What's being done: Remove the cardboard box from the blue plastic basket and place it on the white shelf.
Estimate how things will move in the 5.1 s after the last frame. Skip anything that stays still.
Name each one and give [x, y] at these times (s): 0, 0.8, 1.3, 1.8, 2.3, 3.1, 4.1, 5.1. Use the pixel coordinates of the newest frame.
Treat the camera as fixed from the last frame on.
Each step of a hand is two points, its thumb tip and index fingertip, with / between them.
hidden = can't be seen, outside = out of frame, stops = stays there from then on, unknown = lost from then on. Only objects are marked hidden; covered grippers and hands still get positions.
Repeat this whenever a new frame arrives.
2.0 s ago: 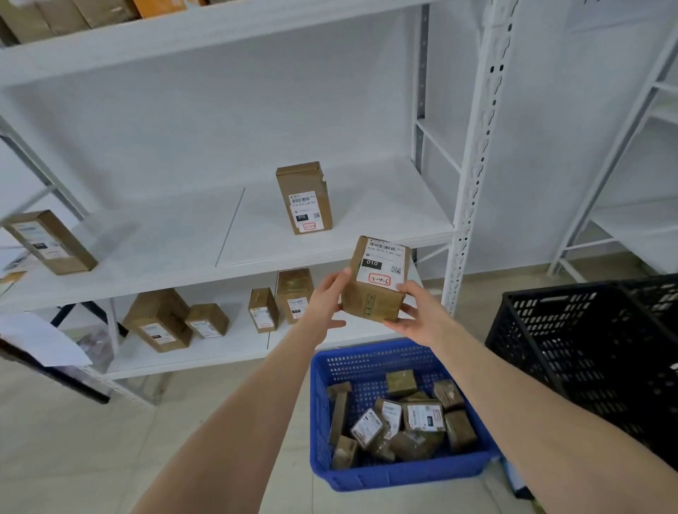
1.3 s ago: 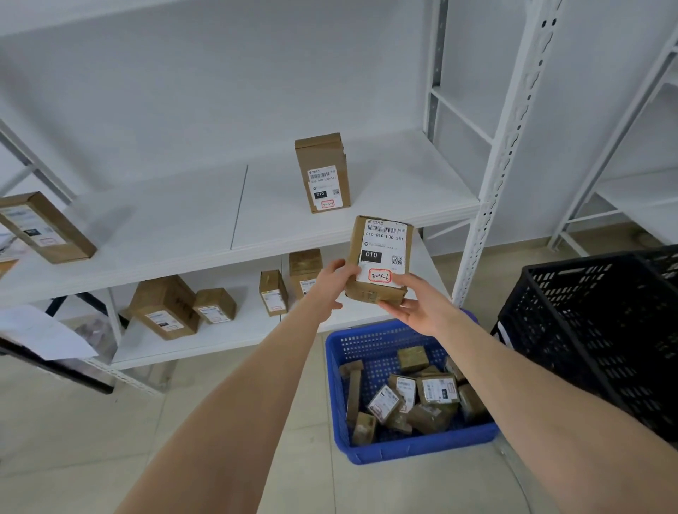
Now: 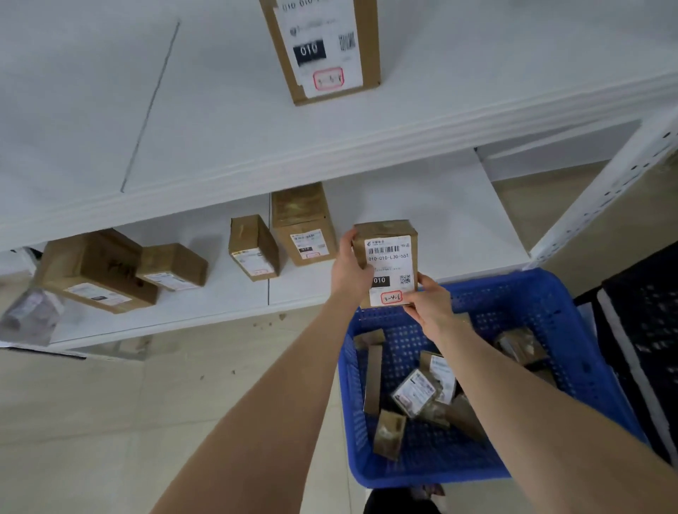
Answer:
small cardboard box with 010 label: [386, 264] [369, 251] [365, 248] [365, 242] [360, 224] [364, 233] stops
small cardboard box with barcode label: [414, 392] [414, 392] [414, 392] [414, 392] [414, 392] [414, 392] [416, 351] [585, 166]
left hand: [365, 267]/[354, 230] [351, 263]/[347, 248] [354, 269]/[358, 238] [356, 268]/[359, 234] [351, 244]/[355, 215] [396, 319]/[405, 301] [406, 344]/[400, 333] [554, 127]/[438, 160]
right hand: [401, 297]/[409, 274] [388, 270]/[383, 259] [380, 260]/[371, 229] [373, 256]/[366, 230] [371, 234]/[362, 210] [430, 322]/[435, 289] [430, 353]/[430, 347] outside/[612, 159]

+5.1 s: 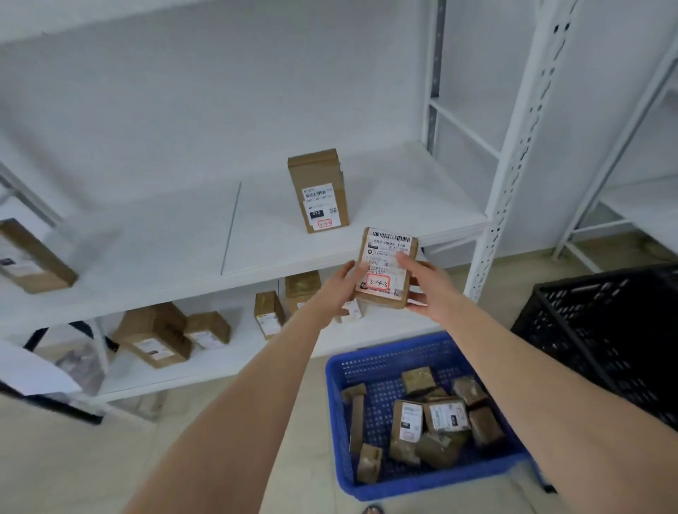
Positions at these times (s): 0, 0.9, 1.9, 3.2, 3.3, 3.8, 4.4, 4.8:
small cardboard box with barcode label: [386, 267] [343, 286] [254, 344] [241, 341] [242, 341] [242, 343] [238, 341] [241, 334]
left hand: [369, 261]/[358, 264] [321, 271]/[316, 243] [226, 335]/[228, 319] [219, 347]/[223, 332] [219, 348]/[223, 333] [218, 352]/[223, 338] [220, 356]/[227, 336] [223, 345]/[231, 327]
right hand: [395, 258]/[401, 265] [350, 300]/[355, 295] [255, 357]/[262, 346] [246, 349]/[249, 340] [248, 350]/[249, 341] [248, 355]/[259, 342] [238, 345]/[235, 333] [240, 338]/[237, 324]

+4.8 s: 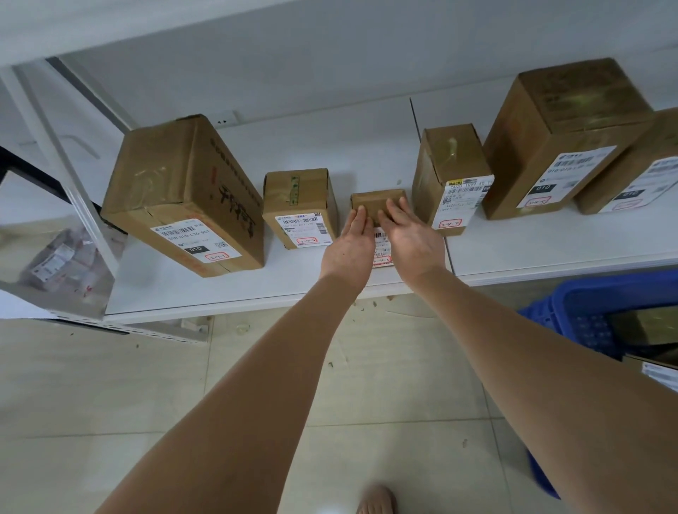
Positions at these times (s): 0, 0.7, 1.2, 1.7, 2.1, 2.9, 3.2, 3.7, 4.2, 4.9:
small cardboard box with barcode label: [379, 225] [377, 208] [381, 216] [381, 216] [381, 216] [381, 216] [381, 216] [381, 216] [381, 216] hidden
left hand: [355, 245]/[367, 205] [363, 241]/[370, 193] [538, 280]/[560, 228] outside outside outside outside outside unknown
right hand: [393, 232]/[381, 200] [398, 229]/[389, 184] [613, 306]/[631, 241] outside outside outside outside outside unknown

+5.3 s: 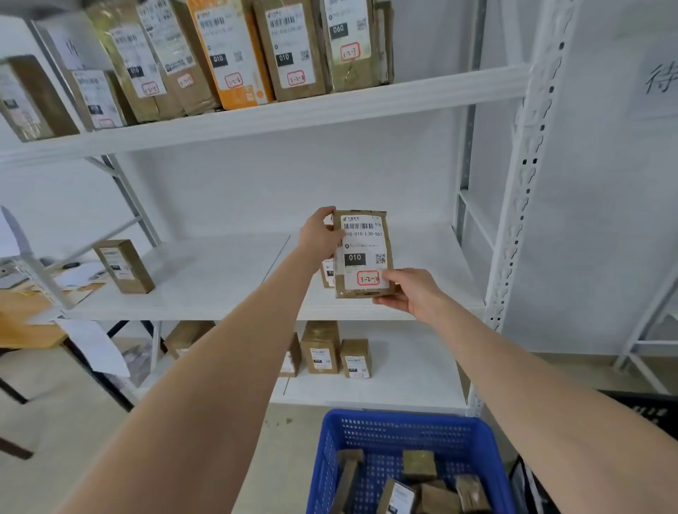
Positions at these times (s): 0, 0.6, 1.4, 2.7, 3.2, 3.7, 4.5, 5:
taped cardboard box with 010 label: [362, 253] [349, 225] outside [464, 27] [463, 29] [464, 29] [467, 29] [469, 26]
left hand: [339, 232]/[334, 209] [332, 209]/[322, 181] outside [451, 3]/outside [449, 1]/outside [453, 3]/outside outside outside
right hand: [380, 277]/[380, 278] [363, 250]/[374, 251] [439, 22]/[460, 6] [476, 52]/[499, 8] [469, 46]/[478, 1] [474, 46]/[476, 14] [471, 51]/[479, 15] [476, 53]/[480, 15]

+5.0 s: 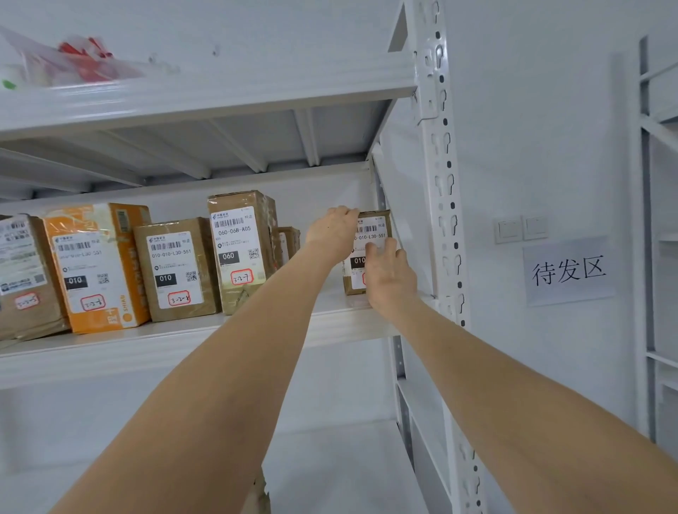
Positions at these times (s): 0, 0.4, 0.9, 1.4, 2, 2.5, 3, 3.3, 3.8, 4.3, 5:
left hand: [344, 233]/[354, 206] [308, 266]/[322, 237] [282, 507]/[293, 455] outside outside outside outside outside outside outside outside
right hand: [378, 282]/[374, 249] [360, 296]/[353, 262] [328, 511]/[317, 463] outside outside outside outside outside outside outside outside

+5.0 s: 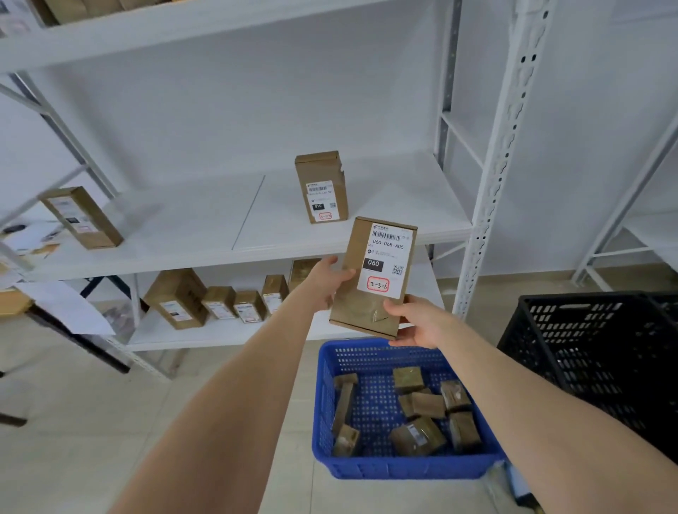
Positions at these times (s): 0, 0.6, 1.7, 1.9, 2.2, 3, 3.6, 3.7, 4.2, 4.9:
flat cardboard box with 060 label: [374, 278] [261, 262] [216, 195] [215, 198] [216, 200] [199, 195] [205, 188] [206, 186] [207, 186] [209, 178]
left hand: [356, 269]/[340, 259] [255, 261]/[257, 250] [225, 178]/[230, 164] [225, 184]/[231, 172] [225, 192]/[226, 182] [213, 200]/[215, 177] [216, 194]/[218, 173] [215, 187]/[218, 170] [217, 189]/[218, 172] [218, 183]/[220, 165]
right hand: [381, 307]/[383, 302] [280, 291]/[290, 287] [243, 226]/[258, 218] [243, 228]/[257, 220] [246, 229]/[257, 219] [234, 197]/[229, 179] [239, 190]/[235, 173] [240, 186]/[237, 170] [238, 188]/[238, 172] [241, 181]/[241, 166]

